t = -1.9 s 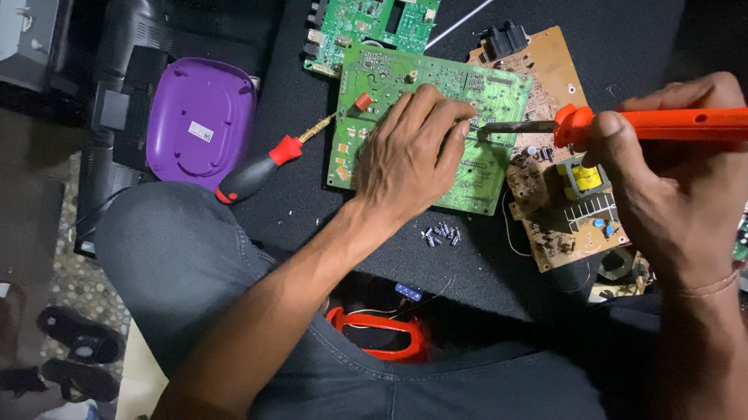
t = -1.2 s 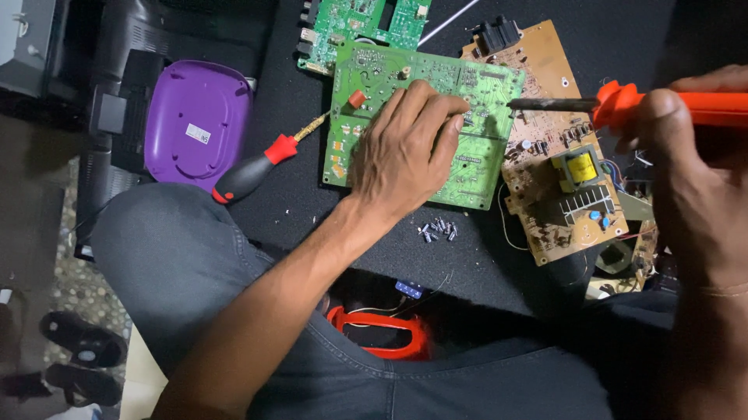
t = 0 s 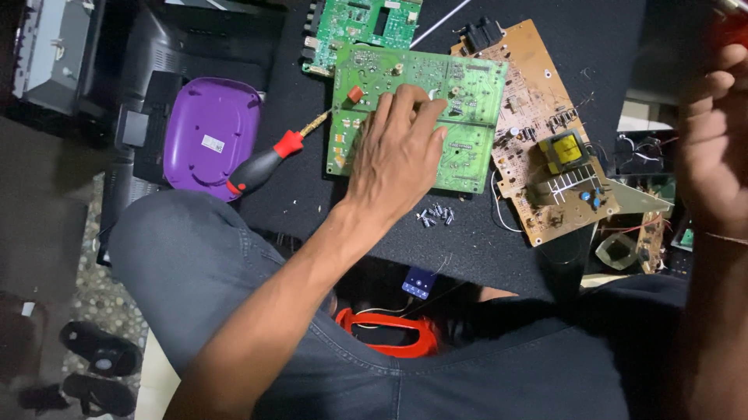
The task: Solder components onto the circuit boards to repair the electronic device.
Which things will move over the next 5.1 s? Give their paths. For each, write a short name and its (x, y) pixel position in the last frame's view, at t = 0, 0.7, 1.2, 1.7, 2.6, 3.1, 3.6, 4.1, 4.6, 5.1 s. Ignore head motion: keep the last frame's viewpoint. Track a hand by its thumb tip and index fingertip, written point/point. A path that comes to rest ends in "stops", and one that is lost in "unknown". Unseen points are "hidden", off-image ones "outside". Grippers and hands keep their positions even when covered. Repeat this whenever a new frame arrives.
orange soldering iron: (734, 26) (745, 23) (733, 18) (717, 19) (710, 23) (707, 27) (709, 32) (688, 55) (670, 80) (651, 83)
left hand: (440, 131)/(438, 106) (447, 115)/(441, 105) (450, 108)/(445, 104) (451, 107)/(450, 105) (454, 116)/(460, 94) (456, 117)/(462, 104) (451, 172)/(454, 166) (446, 233)/(440, 218) (437, 215)/(439, 222) (423, 168)/(425, 164)
right hand: outside/(737, 45) outside outside/(739, 41) outside/(729, 29) outside/(735, 53) outside/(730, 39) outside/(731, 57) (740, 94)/(712, 57) (722, 64)/(703, 89) (703, 63)/(688, 77)

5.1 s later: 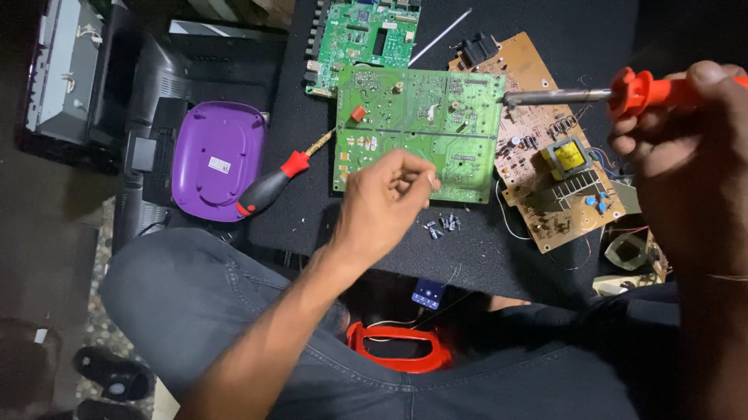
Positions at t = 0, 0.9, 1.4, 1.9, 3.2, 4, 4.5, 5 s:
orange soldering iron: (649, 92) (616, 111) (614, 110) (607, 109) (641, 91) (567, 109) (561, 114) (554, 115)
thin piece of solder wire: (442, 186) (458, 135) (449, 135) (446, 134) hidden hidden hidden hidden
left hand: (429, 182)/(430, 178) (430, 147)/(439, 133) (425, 138)/(435, 128) (417, 132)/(424, 124) (422, 133)/(429, 117) (431, 134)/(429, 126) stops
right hand: (698, 72)/(685, 85) (611, 94)/(624, 112) (611, 94)/(621, 108) (611, 89)/(626, 99) (669, 74)/(659, 78) (543, 99)/(578, 92) (534, 104)/(570, 98) (530, 107)/(567, 100)

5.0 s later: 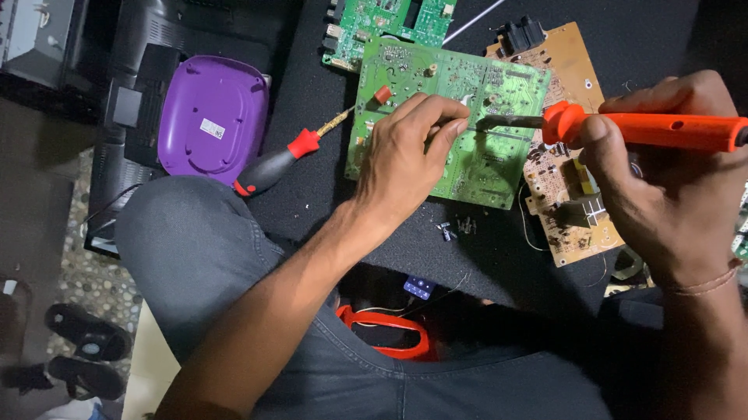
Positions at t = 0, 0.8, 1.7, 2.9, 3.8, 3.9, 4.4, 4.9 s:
right hand: (588, 115)/(631, 112) (581, 120)/(624, 122) (575, 128)/(619, 121) (575, 131)/(617, 127) (589, 125)/(636, 119) (582, 127)/(628, 122) (578, 126)/(620, 125) (581, 123)/(633, 118)

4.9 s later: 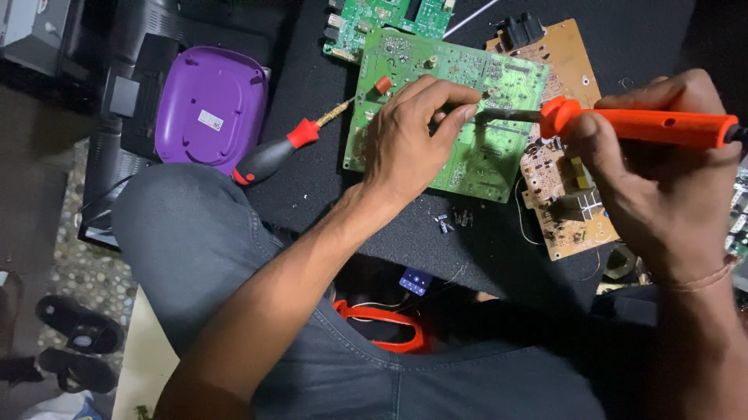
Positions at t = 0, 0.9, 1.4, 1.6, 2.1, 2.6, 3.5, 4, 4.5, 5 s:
right hand: (578, 113)/(630, 108) (579, 114)/(631, 106) (578, 107)/(631, 100) (584, 104)/(630, 101) (585, 102)/(630, 103) (582, 107)/(636, 100) (596, 104)/(638, 99) (579, 110)/(634, 100) (577, 116)/(624, 102) (576, 116)/(628, 104)

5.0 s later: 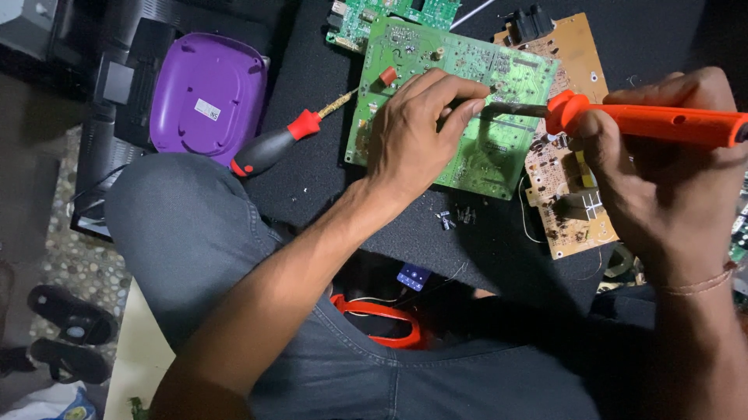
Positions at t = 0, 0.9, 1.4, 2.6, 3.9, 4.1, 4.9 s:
orange soldering iron: (612, 119) (615, 121) (625, 116) (612, 122) (634, 118) (653, 111) (684, 102)
right hand: (588, 113)/(642, 102) (586, 109)/(634, 105) (601, 102)/(655, 101) (590, 113)/(638, 105) (650, 106)/(672, 99) (633, 107)/(641, 111) (691, 97)/(647, 136)

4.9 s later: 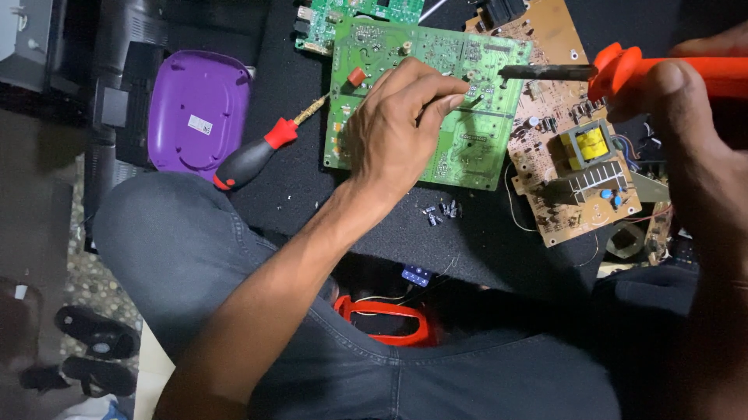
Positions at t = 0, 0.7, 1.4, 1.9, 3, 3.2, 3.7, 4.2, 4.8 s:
orange soldering iron: (654, 75) (645, 77) (647, 77) (635, 84) (581, 106) (579, 106) (568, 116) (580, 108) (572, 111)
left hand: (457, 100)/(463, 89) (457, 102)/(465, 88) (456, 95)/(460, 88) (453, 96)/(453, 93) (444, 91)/(445, 86) (444, 91)/(446, 86) stops
right hand: (657, 70)/(624, 113) (652, 68)/(627, 98) (655, 71)/(634, 90) (630, 80)/(653, 62) (556, 102)/(600, 87) (554, 105)/(597, 89) (532, 118)/(579, 100) (553, 105)/(595, 89) (547, 110)/(594, 90)

